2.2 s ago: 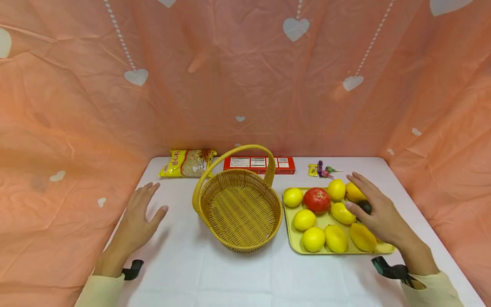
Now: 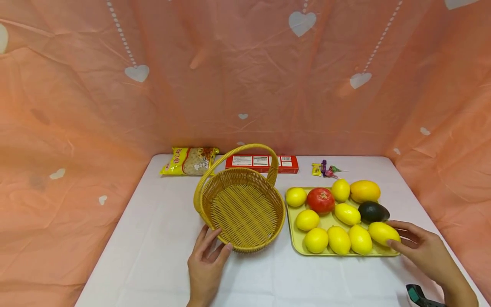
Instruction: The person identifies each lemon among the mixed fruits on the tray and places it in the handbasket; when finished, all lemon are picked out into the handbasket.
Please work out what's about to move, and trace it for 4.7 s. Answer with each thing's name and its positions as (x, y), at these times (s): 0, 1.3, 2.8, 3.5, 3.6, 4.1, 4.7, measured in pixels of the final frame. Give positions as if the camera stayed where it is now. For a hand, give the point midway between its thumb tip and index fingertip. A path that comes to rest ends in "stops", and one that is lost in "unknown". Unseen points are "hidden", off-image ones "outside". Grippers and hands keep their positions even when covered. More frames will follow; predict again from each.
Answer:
yellow lemon: (384, 234) (251, 232) (226, 210) stops
yellow lemon: (360, 240) (360, 240) (360, 240) (367, 239) (369, 240) (370, 237) (297, 223)
right hand: (383, 233) (246, 231) (334, 224) (366, 233) (364, 234) (363, 233) (293, 222)

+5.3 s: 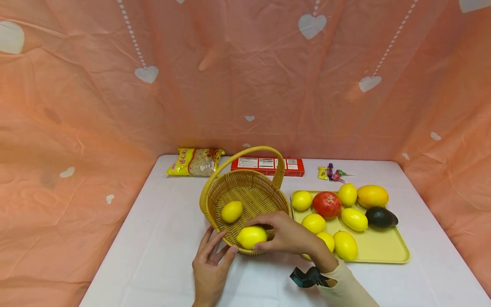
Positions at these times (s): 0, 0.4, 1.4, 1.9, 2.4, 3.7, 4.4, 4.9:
yellow lemon: (252, 237) (253, 229) (262, 218) stops
yellow lemon: (345, 246) (345, 246) (345, 246) (350, 239) (345, 236) (245, 234) (243, 230) (243, 230)
right hand: (245, 237) (247, 227) (333, 233) (350, 238) (343, 234) (241, 234) (286, 223) (316, 237)

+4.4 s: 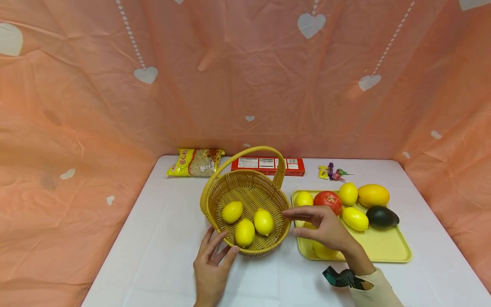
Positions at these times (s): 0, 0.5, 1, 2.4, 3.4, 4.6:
yellow lemon: (325, 248) (325, 248) (333, 245) (260, 237) stops
yellow lemon: (312, 227) (312, 227) (312, 227) (312, 227) (312, 227) (320, 236)
right hand: (286, 223) (317, 237) (326, 243) (250, 238) (300, 219) (315, 233)

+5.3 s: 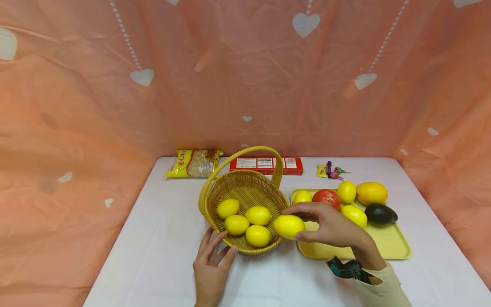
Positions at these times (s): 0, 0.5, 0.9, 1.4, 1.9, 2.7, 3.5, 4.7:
yellow lemon: (289, 226) (251, 238) (239, 234) (225, 221) stops
yellow lemon: (354, 217) (354, 217) (354, 217) (354, 217) (352, 215) (351, 232) (296, 225) (249, 238)
right hand: (286, 227) (243, 238) (243, 228) (321, 201) (346, 211) (346, 232) (295, 225) (243, 227)

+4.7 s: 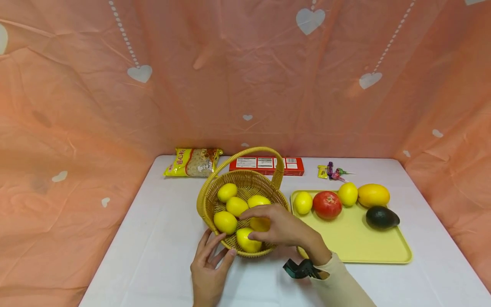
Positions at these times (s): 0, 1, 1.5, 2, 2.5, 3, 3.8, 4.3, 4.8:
yellow lemon: (303, 202) (301, 211) (305, 224) (306, 230) (310, 224) (303, 224) (271, 233) (250, 242) (254, 241)
right hand: (242, 229) (295, 211) (298, 225) (301, 231) (303, 224) (295, 223) (265, 231) (244, 242) (309, 192)

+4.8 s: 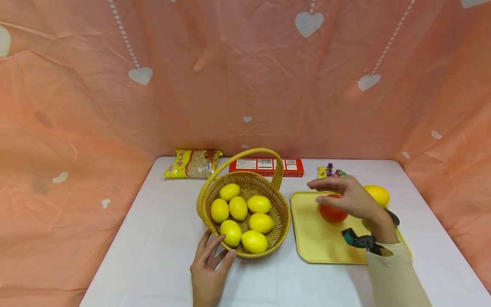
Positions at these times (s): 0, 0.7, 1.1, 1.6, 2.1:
yellow lemon: (347, 195) (347, 195) (348, 191) (306, 213) (271, 230)
right hand: (309, 194) (341, 195) (339, 191) (299, 213) (261, 232)

